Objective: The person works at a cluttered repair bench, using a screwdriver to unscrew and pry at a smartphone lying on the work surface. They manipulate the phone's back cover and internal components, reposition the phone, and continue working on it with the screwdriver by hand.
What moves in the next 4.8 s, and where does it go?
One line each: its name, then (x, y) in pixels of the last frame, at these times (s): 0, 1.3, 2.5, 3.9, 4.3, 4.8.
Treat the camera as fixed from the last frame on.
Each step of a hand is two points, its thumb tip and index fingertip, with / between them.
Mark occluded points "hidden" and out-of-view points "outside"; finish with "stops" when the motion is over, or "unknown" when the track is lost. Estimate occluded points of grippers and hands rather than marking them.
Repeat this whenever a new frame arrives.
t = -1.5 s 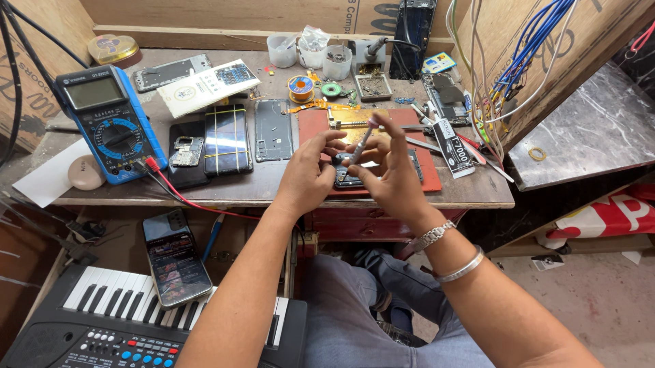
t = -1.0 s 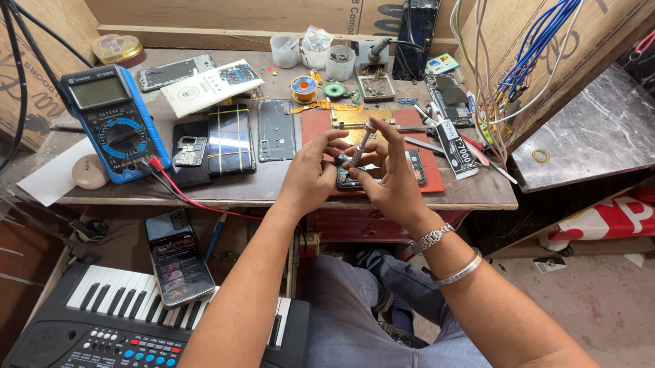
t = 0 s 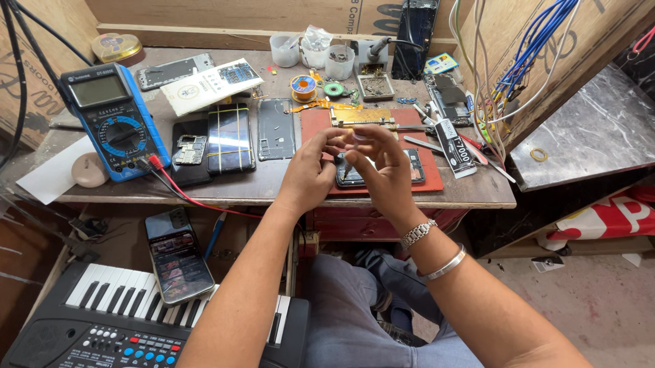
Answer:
right hand: (351, 153)/(358, 130) (355, 154)/(365, 126) (346, 160)/(357, 125) (345, 161)/(351, 132) (349, 162)/(356, 130) (344, 172)/(358, 131)

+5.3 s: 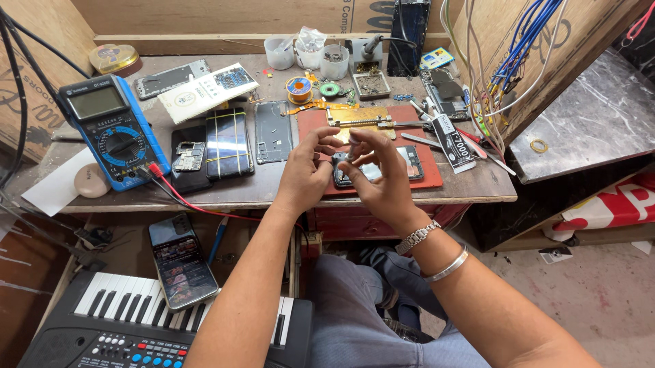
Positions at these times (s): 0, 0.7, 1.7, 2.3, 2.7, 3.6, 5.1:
right hand: (342, 167)/(352, 130) (343, 167)/(353, 132) (342, 168)/(360, 126) (341, 172)/(357, 128) (344, 170)/(361, 123) (349, 171)/(362, 121) (347, 157)/(352, 133)

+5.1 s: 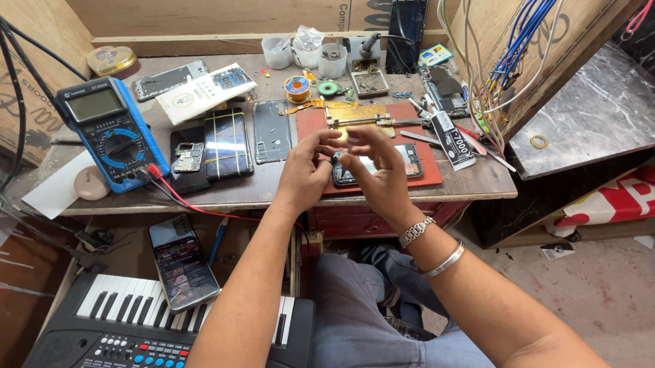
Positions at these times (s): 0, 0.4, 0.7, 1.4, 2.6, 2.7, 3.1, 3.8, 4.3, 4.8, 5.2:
left hand: (324, 158)/(338, 135) (324, 158)/(338, 135) (325, 157)/(339, 136) (349, 159)/(344, 155) stops
right hand: (345, 156)/(349, 132) (345, 152)/(352, 132) (342, 156)/(351, 128) (368, 121)/(362, 96) (372, 152)/(372, 155) (362, 162)/(365, 163) (369, 158)/(372, 162) stops

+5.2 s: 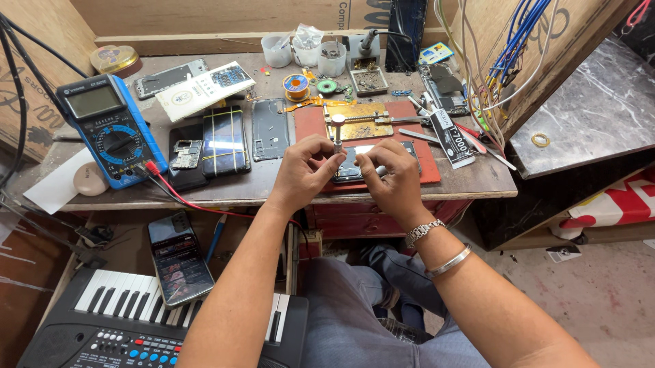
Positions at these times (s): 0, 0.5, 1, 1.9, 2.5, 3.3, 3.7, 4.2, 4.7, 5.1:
silver precision screwdriver: (338, 139) (333, 138) (331, 139) (333, 140) (332, 134) (333, 135) (340, 133) (344, 138) (371, 134) (370, 133)
left hand: (343, 158)/(339, 155) (337, 155)/(344, 154) (334, 156)/(344, 153) (334, 155)/(345, 152) (328, 151)/(333, 143) (296, 113)/(331, 86) (313, 115)/(347, 82) (324, 116)/(342, 80) (321, 130)/(321, 97) (326, 135)/(323, 114)
right hand: (360, 156)/(364, 162) (359, 155)/(362, 161) (358, 154)/(362, 161) (355, 151)/(358, 148) (328, 135)/(335, 130) (338, 148)/(332, 135) (369, 135)/(340, 120) (356, 133)/(326, 119) (369, 134)/(355, 120) (378, 123)/(359, 109)

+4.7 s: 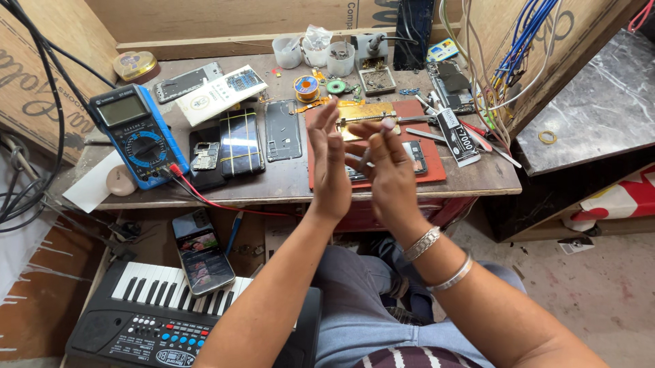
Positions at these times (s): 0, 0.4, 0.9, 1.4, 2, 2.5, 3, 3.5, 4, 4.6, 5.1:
silver precision screwdriver: (380, 140) (379, 138) (369, 138) (363, 142) (357, 145) (364, 141) (363, 144) (364, 143) (361, 144) (365, 138) (366, 149)
left hand: (334, 139)/(333, 107) (338, 141)/(335, 120) (333, 147)/(325, 121) (335, 149)/(327, 123) (334, 137)/(340, 96) (336, 142)/(349, 100) (334, 155)/(351, 111) (339, 157)/(351, 110) (339, 151)/(346, 108) (343, 153)/(346, 110) (357, 179)/(336, 136)
right hand: (378, 140)/(365, 127) (387, 129)/(368, 116) (376, 131)/(361, 123) (369, 139)/(352, 133) (362, 158)/(353, 136) (396, 137)/(353, 121) (394, 134)/(355, 110) (394, 133)/(353, 112) (390, 143)/(353, 121) (359, 150)/(347, 134) (353, 161)/(349, 131)

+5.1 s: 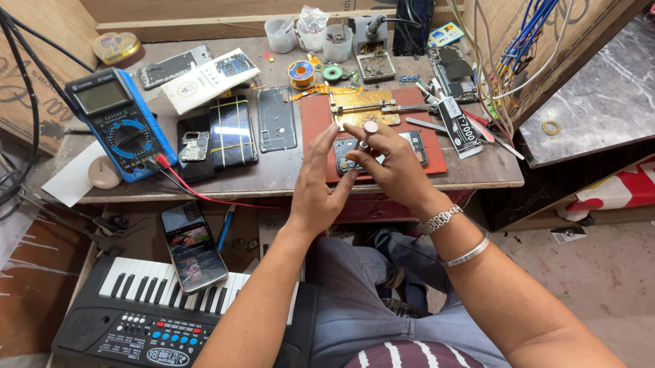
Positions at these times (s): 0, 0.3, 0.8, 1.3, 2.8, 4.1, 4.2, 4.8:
silver precision screwdriver: (364, 141) (364, 136) (373, 135) (416, 127) (412, 113) (420, 120) (423, 117) (425, 122)
opened smartphone with silver battery: (381, 152) (381, 152) (381, 152) (381, 152) (381, 152) (380, 149) (379, 147) (377, 137)
left hand: (355, 173)/(333, 127) (353, 181)/(335, 135) (351, 179)/(336, 135) (352, 181)/(351, 147) (344, 179)/(334, 144) (343, 178)/(342, 160) (343, 178)/(341, 160) (344, 179)/(346, 170)
right hand: (351, 154)/(347, 122) (358, 150)/(352, 126) (370, 146)/(365, 129) (409, 135)/(429, 102) (430, 128)/(411, 119) (403, 146)/(401, 129) (403, 140)/(401, 124) (403, 141)/(402, 128)

